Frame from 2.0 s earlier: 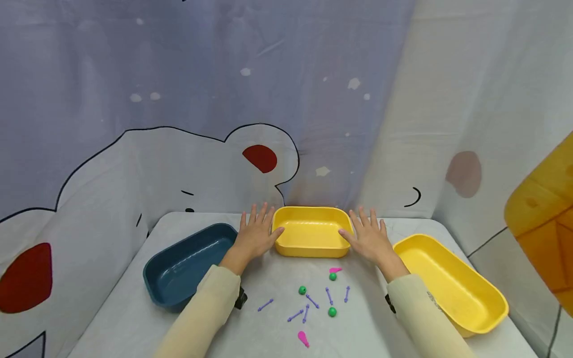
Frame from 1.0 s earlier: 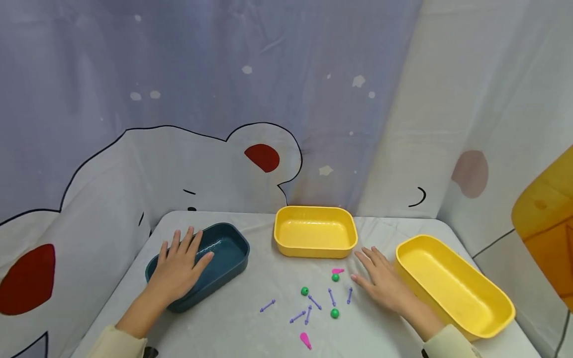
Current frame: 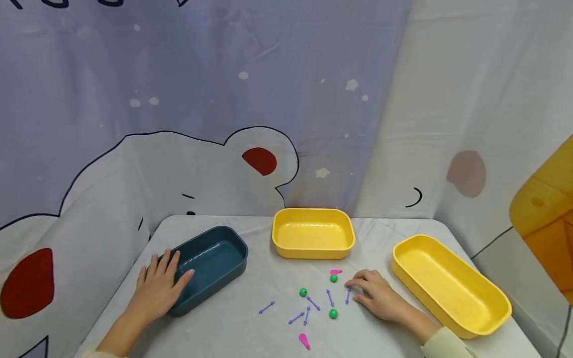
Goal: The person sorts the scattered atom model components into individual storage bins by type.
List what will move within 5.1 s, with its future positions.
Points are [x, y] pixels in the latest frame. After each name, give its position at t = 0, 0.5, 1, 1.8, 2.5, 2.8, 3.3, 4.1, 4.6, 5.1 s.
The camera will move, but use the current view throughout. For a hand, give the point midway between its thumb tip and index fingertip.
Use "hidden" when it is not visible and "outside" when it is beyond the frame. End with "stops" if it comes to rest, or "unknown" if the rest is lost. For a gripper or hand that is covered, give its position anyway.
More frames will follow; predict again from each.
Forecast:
purple double-ended bond stick: [348, 296] [349, 299] [346, 294] [313, 276] [273, 256] [251, 252] [227, 250] [226, 261] stops
right hand: [345, 288] [345, 292] [345, 290] [315, 273] [275, 254] [254, 249] [231, 247] [245, 241] [276, 252] [307, 269]

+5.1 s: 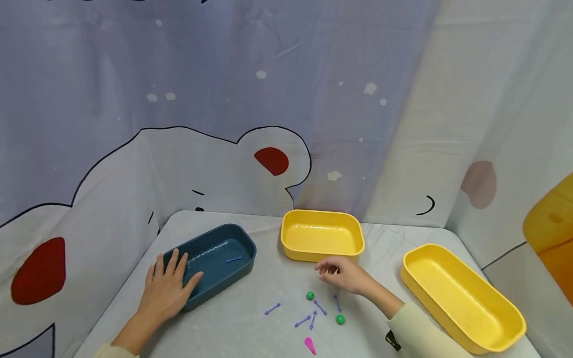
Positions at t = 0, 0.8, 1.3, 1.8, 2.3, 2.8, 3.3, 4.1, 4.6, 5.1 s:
purple double-ended bond stick: [338, 303] [338, 303] [338, 306] [336, 306] [338, 303] [319, 279] [285, 258] [242, 247] [220, 251] [219, 255]
right hand: [315, 272] [334, 295] [334, 298] [336, 299] [337, 298] [319, 276] [287, 257] [246, 247] [225, 250] [220, 249]

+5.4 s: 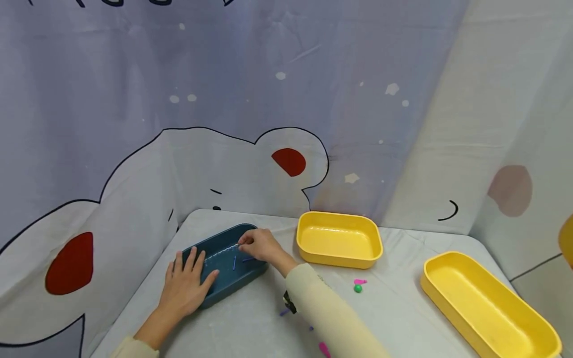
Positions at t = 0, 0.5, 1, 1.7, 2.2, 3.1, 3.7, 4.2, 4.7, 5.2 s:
purple double-ended bond stick: [284, 312] [284, 312] [284, 312] [284, 312] [284, 312] [287, 310] [281, 297] [268, 265] [254, 248] [249, 237]
right hand: [238, 246] [258, 245] [284, 254] [292, 282] [291, 296] [290, 305] [285, 292] [272, 263] [258, 246] [254, 235]

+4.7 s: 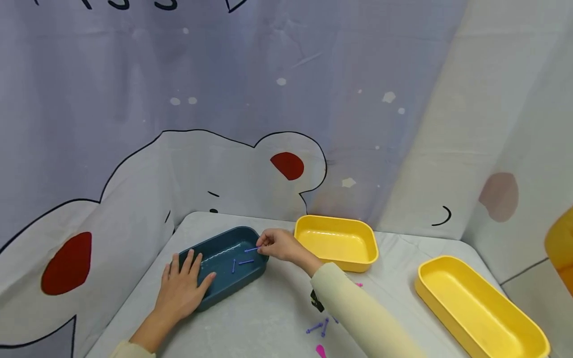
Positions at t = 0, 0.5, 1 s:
purple double-ended bond stick: [252, 250] [246, 239] [236, 253]
right hand: [256, 248] [251, 238] [249, 233]

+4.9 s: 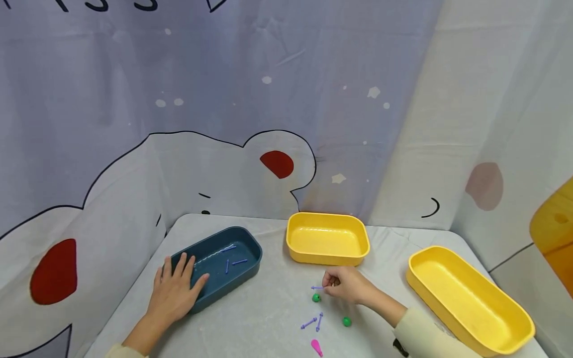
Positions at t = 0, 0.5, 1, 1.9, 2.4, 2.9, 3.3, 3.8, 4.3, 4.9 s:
purple double-ended bond stick: [318, 287] [296, 270] [277, 259] [243, 243] [243, 239] [243, 255] stops
right hand: [321, 287] [298, 270] [279, 258] [249, 242] [246, 237] [255, 240] [279, 260] [302, 284] [313, 302] [317, 313]

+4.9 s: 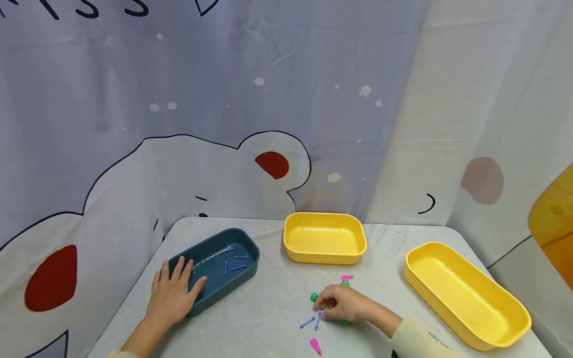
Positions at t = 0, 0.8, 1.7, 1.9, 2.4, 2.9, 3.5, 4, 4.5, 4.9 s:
purple double-ended bond stick: [318, 321] [319, 321] [309, 302] [300, 294] [283, 277] [266, 267] [238, 258] [220, 253] [208, 258] [220, 265]
right hand: [315, 311] [317, 314] [310, 298] [303, 291] [285, 275] [268, 263] [242, 255] [223, 251] [211, 250] [226, 248]

